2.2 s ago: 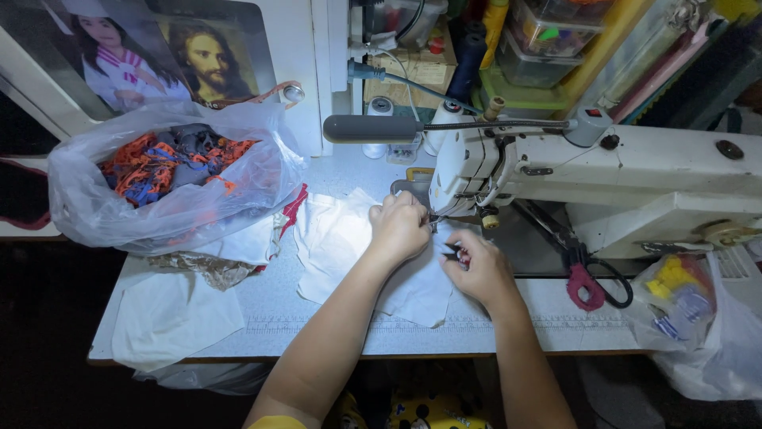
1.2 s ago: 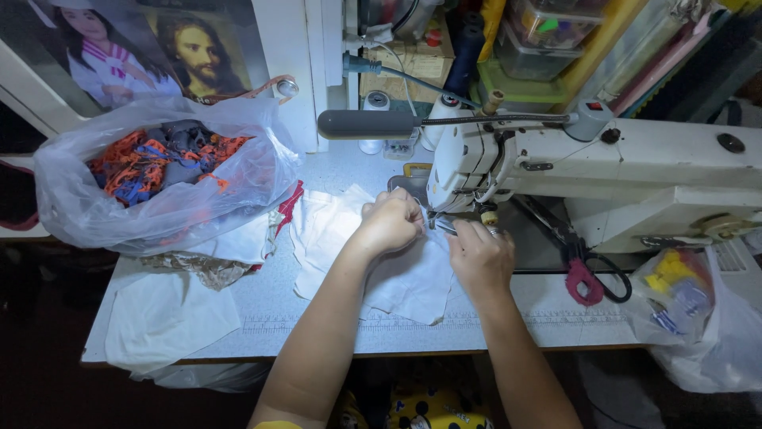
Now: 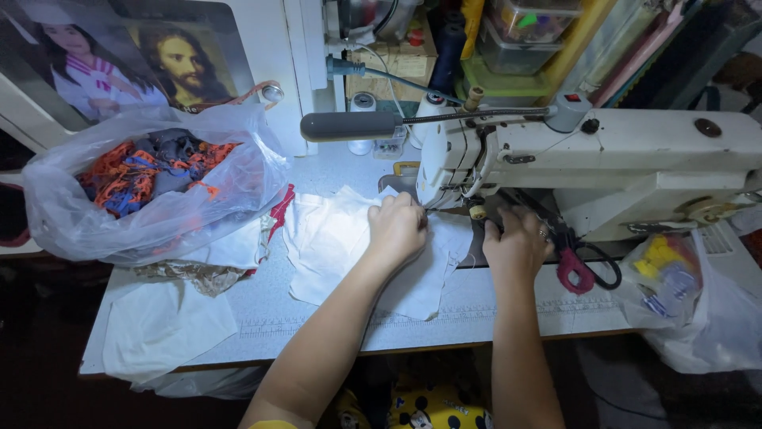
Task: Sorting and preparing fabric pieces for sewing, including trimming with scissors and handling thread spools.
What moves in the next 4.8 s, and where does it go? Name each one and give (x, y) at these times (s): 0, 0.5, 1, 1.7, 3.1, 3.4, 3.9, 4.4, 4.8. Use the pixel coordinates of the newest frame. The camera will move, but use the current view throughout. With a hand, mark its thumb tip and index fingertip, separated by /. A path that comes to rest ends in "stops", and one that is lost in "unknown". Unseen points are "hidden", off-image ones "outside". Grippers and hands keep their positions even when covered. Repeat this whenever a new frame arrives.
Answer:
red-handled thread snips: (489, 232) (507, 239) stops
white fabric piece: (412, 274) (400, 284) (381, 262) (387, 261) (405, 260) (397, 257) (392, 258) (389, 257) (386, 259)
loose white thread strand: hidden hidden hidden hidden hidden (582, 323) outside outside hidden
left hand: (421, 230)/(419, 229) (412, 244)/(412, 240) (363, 224)/(369, 206) (362, 244)/(370, 210) (383, 219)/(373, 206) (384, 216)/(371, 206) stops
right hand: (489, 228)/(500, 214) (428, 253)/(418, 235) (391, 252)/(406, 235) (404, 243)/(408, 238) (496, 345)/(490, 346) (590, 327)/(598, 323) outside outside outside/(753, 310)

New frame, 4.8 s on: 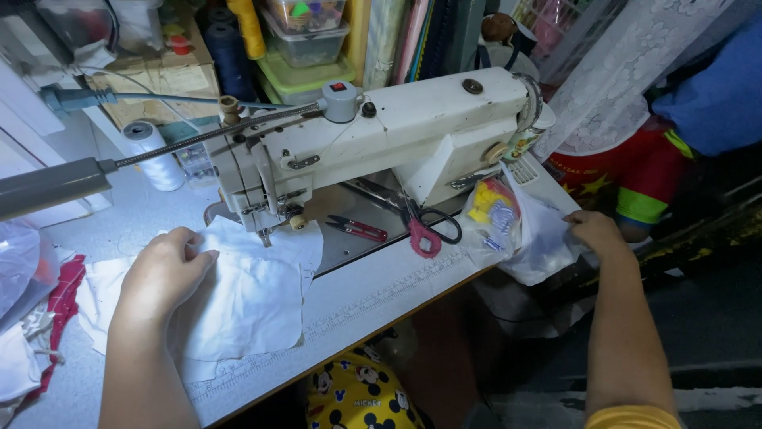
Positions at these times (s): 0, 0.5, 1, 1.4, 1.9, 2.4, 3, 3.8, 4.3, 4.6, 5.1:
white fabric piece: (248, 292) (255, 289) (264, 297) (271, 301) (262, 309) stops
left hand: (207, 254)/(199, 248) (212, 247)/(201, 238) (256, 269)/(248, 254) (263, 282)/(250, 252) (249, 243)/(254, 242) (226, 244)/(233, 233) (251, 244)/(259, 226) (235, 237)/(241, 240) (256, 264)/(257, 258) (257, 281)/(265, 277) (303, 297)/(304, 307)
right hand: (571, 229)/(562, 220) (569, 221)/(578, 219) (424, 269)/(417, 236) (310, 265)/(306, 246) (291, 250)/(292, 230) (271, 229)/(280, 229) (279, 291)/(283, 295) (280, 218)/(297, 213) (298, 276)/(302, 277) (314, 326)/(321, 323) (332, 246)/(332, 248)

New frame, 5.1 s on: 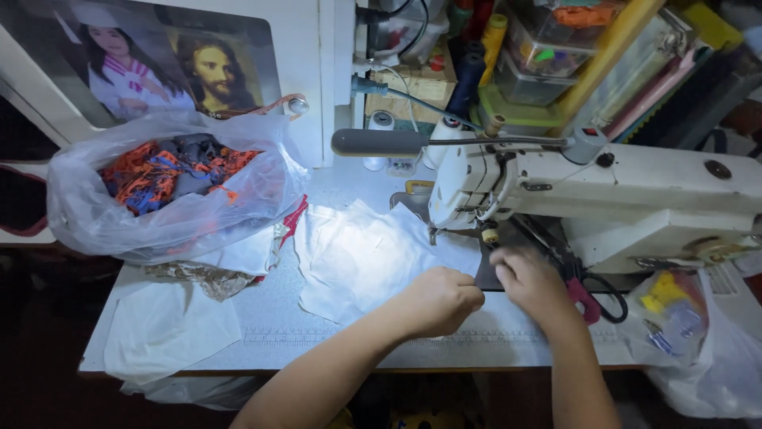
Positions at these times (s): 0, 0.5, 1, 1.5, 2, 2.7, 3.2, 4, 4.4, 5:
red-handled thread snips: hidden hidden hidden (500, 254) (507, 259) (516, 266) stops
white fabric piece: (399, 262) (399, 262) (399, 262) (420, 281) (423, 286) (419, 290) stops
left hand: (464, 300)/(462, 309) (472, 300)/(473, 310) (467, 285)/(465, 287) (424, 236)/(423, 234) (417, 238)/(419, 241) (432, 242)/(427, 239) (431, 239)/(430, 239) (426, 235)/(428, 237) stops
right hand: (496, 268)/(494, 269) (478, 226)/(465, 208) (496, 244)/(501, 245) (522, 273)/(513, 258) (482, 255)/(479, 245) (440, 245)/(440, 237) (441, 237)/(446, 237) stops

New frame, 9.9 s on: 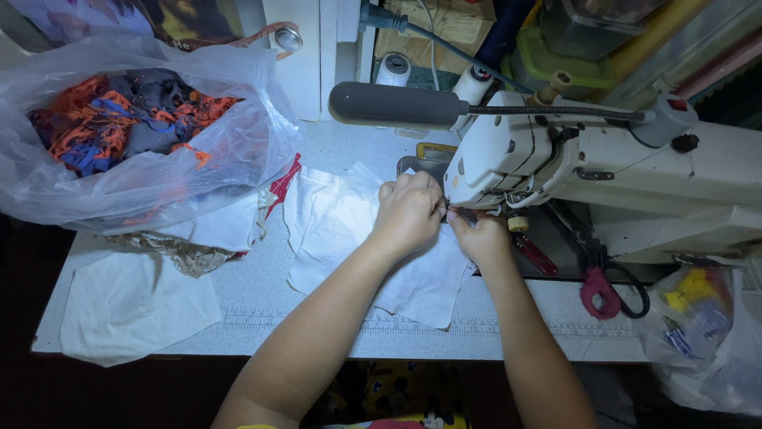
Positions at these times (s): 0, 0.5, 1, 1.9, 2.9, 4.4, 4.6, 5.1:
left hand: (437, 211)/(437, 215) (439, 209)/(437, 216) (437, 209)/(436, 214) (438, 213)/(437, 217) (413, 202)/(427, 203) (432, 264)/(433, 219) (433, 273)/(432, 229) (440, 269)/(439, 227)
right hand: (448, 210)/(465, 212) (447, 209)/(464, 210) (446, 208)/(463, 208) (452, 206)/(463, 212) (531, 193)/(521, 187) (477, 240)/(477, 236) (444, 272)/(451, 240) (454, 263)/(459, 231)

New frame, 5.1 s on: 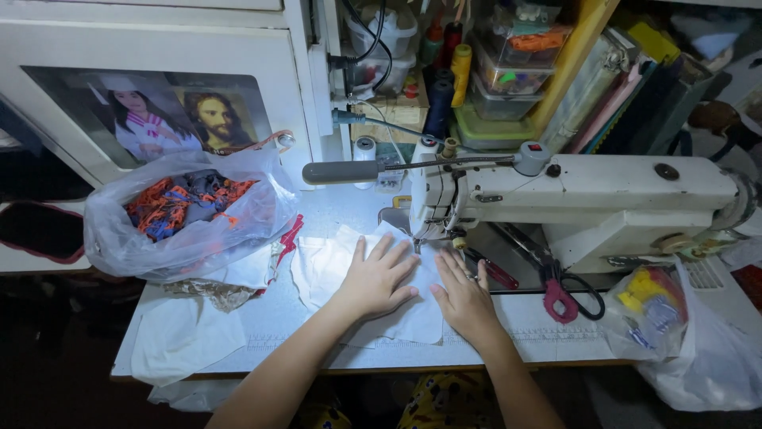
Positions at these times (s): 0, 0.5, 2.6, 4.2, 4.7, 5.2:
left hand: (418, 291)/(416, 259) (415, 291)/(416, 264) (411, 296)/(419, 266) (384, 250)/(396, 232) (409, 285)/(413, 263) (411, 285)/(418, 261)
right hand: (430, 286)/(434, 261) (425, 291)/(429, 267) (742, 205)/(724, 193) unknown

